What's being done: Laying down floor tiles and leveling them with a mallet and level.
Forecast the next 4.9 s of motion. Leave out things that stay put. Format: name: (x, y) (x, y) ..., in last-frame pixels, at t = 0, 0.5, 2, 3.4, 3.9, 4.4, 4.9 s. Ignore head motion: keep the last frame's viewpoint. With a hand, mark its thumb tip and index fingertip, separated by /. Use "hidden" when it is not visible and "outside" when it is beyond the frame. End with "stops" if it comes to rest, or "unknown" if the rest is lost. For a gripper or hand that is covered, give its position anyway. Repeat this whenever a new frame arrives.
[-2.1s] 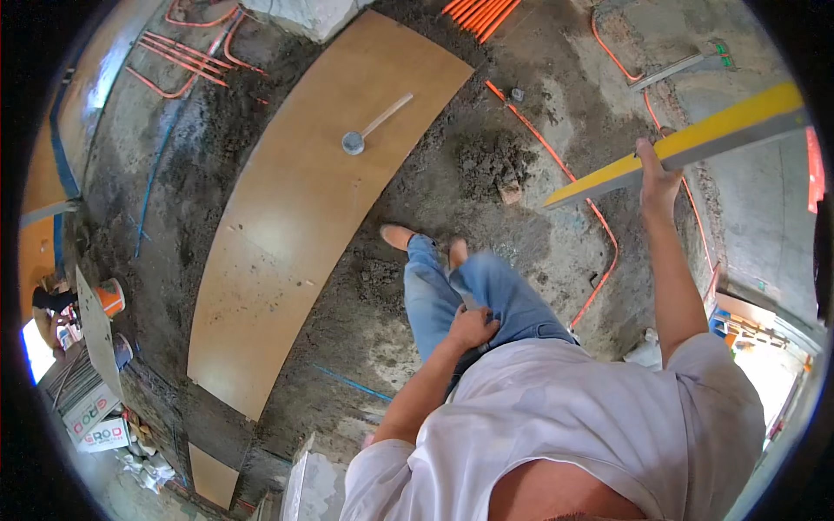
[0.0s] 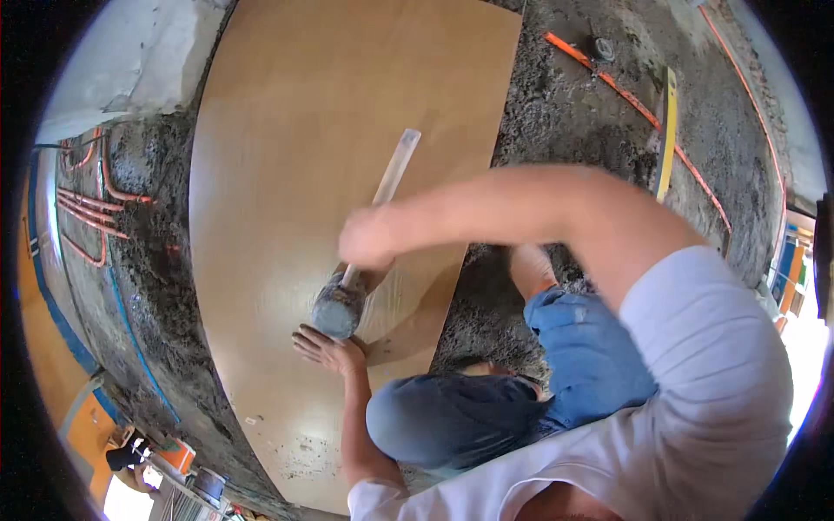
rubber mallet with wooden handle: (349, 284) (466, 227) (410, 105) (378, 39) (390, 65) (411, 75) (332, 55)
left hand: (325, 332)/(295, 331) (394, 283)/(389, 256) (356, 204)/(322, 175) (359, 162)/(331, 125) stops
right hand: (371, 262)/(360, 253) (494, 245)/(504, 237) (433, 97)/(441, 124) (423, 32)/(415, 57) (444, 63)/(436, 81) (456, 70)/(445, 88) (347, 35)/(350, 58)

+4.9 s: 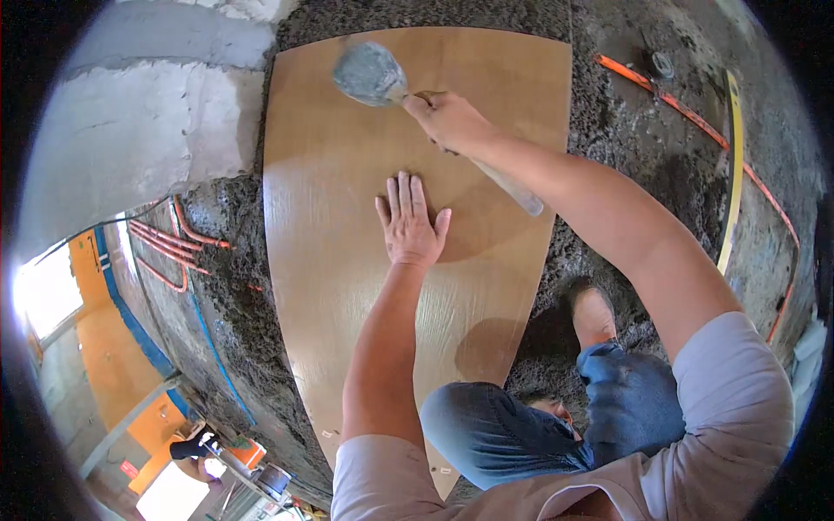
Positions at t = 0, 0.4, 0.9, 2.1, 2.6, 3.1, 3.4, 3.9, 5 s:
rubber mallet with wooden handle: (396, 92) (367, 86) (429, 73) (492, 120) (361, 91) (418, 76) (459, 99) (461, 161) (447, 318)
right hand: (402, 98)/(411, 114) (376, 93)/(392, 117) (442, 86)/(444, 103) (499, 128)/(493, 138) (372, 98)/(387, 115) (431, 85)/(437, 109) (469, 106)/(466, 107) (487, 191)/(493, 188) (461, 326)/(483, 320)

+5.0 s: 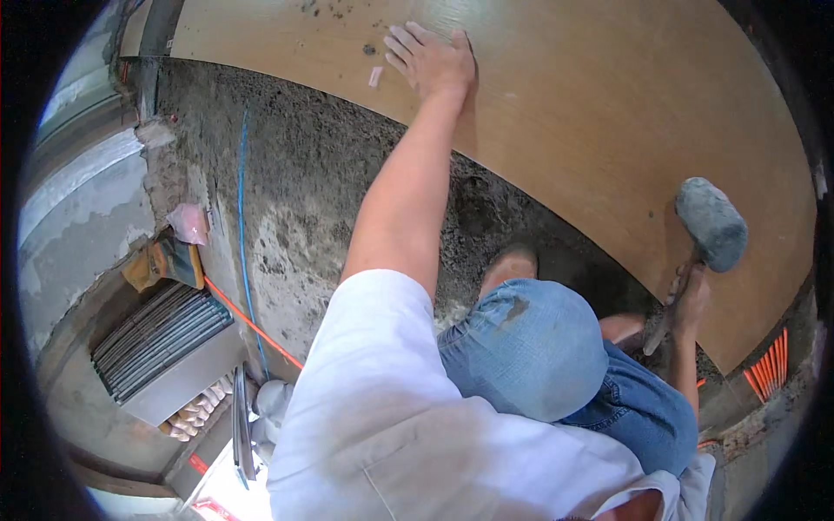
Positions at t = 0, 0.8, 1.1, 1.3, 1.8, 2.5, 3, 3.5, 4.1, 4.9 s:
rubber mallet with wooden handle: (704, 247) (672, 215) (666, 199) (633, 148) (599, 14) (635, 1) (665, 126) (653, 178) (680, 191) outside
left hand: (459, 31)/(404, 21) (459, 33)/(410, 20) (470, 23)/(427, 1) (462, 16)/outside (465, 23)/(428, 0) (465, 23)/(428, 1) (469, 14)/outside (571, 115)/(554, 65) (556, 82)/(525, 37) outside
right hand: (694, 258)/(677, 269) (666, 219)/(651, 235) (667, 208)/(654, 226) (650, 159)/(643, 183) (610, 22)/(607, 56) (638, 10)/(633, 41) (669, 141)/(662, 174) (660, 194)/(650, 218) (684, 201)/(673, 217) outside

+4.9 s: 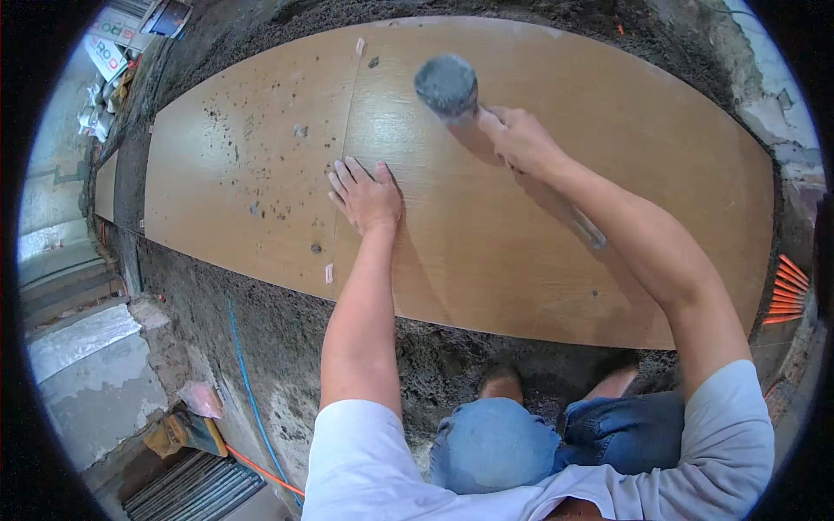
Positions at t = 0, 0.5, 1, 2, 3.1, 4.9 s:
rubber mallet with wooden handle: (469, 111) (476, 84) (492, 96) (562, 222) (498, 108) (517, 118)
left hand: (381, 165)/(346, 160) (380, 166)/(347, 161) (380, 165)/(348, 159) (384, 159)/(350, 153) (396, 134)/(358, 124) unknown
right hand: (481, 115)/(481, 120) (486, 82)/(484, 105) (501, 94)/(501, 113) (568, 225)/(561, 219) (506, 108)/(504, 124) (522, 133)/(524, 132)

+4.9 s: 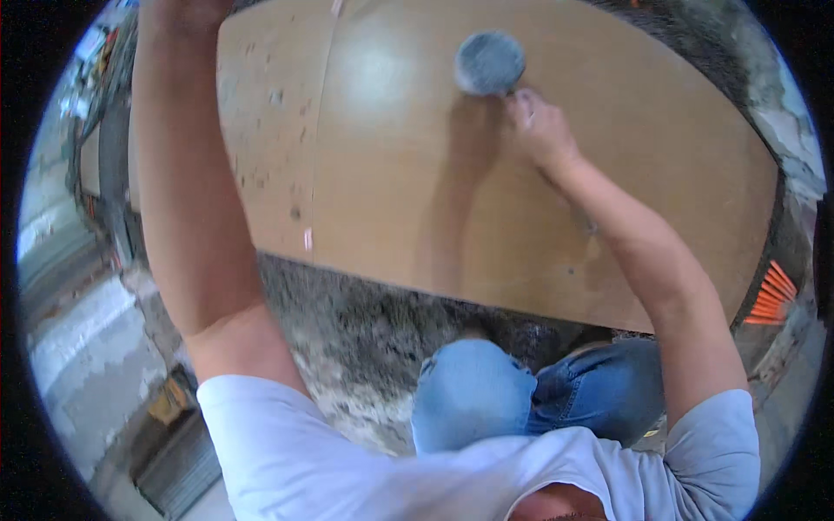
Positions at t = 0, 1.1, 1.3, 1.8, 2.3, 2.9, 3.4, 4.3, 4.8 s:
rubber mallet with wooden handle: (506, 89) (508, 71) (521, 66) (532, 202) (509, 187) (512, 44) (634, 115) (673, 291) (677, 294)
right hand: (509, 105)/(512, 103) (516, 82)/(518, 85) (531, 78)/(533, 82) (539, 215)/(539, 210) (518, 199)/(510, 200) (515, 46)/(511, 63) (640, 121)/(626, 140) (674, 306)/(663, 293) (679, 305)/(674, 288)

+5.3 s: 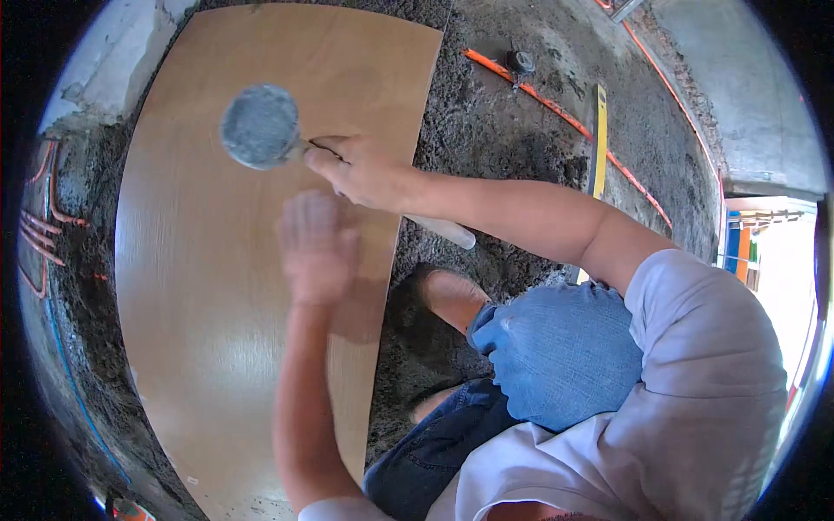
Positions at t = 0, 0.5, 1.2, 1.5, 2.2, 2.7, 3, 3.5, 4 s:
rubber mallet with wooden handle: (293, 147) (316, 116) (196, 89) (192, 95) (163, 259) (139, 348) (145, 394) (155, 413) (172, 395)
left hand: (352, 233)/(326, 199) (269, 249)/(227, 231) (188, 246)/(154, 255) (188, 245)/(153, 254) (215, 464)/(226, 485) (213, 472)/(225, 491) unknown
right hand: (302, 158)/(297, 156) (322, 124)/(325, 137) (198, 98)/(210, 116) (192, 99)/(210, 119) (181, 258)/(204, 253) (151, 349)/(160, 334) (151, 393)/(159, 379) (156, 413)/(168, 401) (178, 396)/(188, 381)

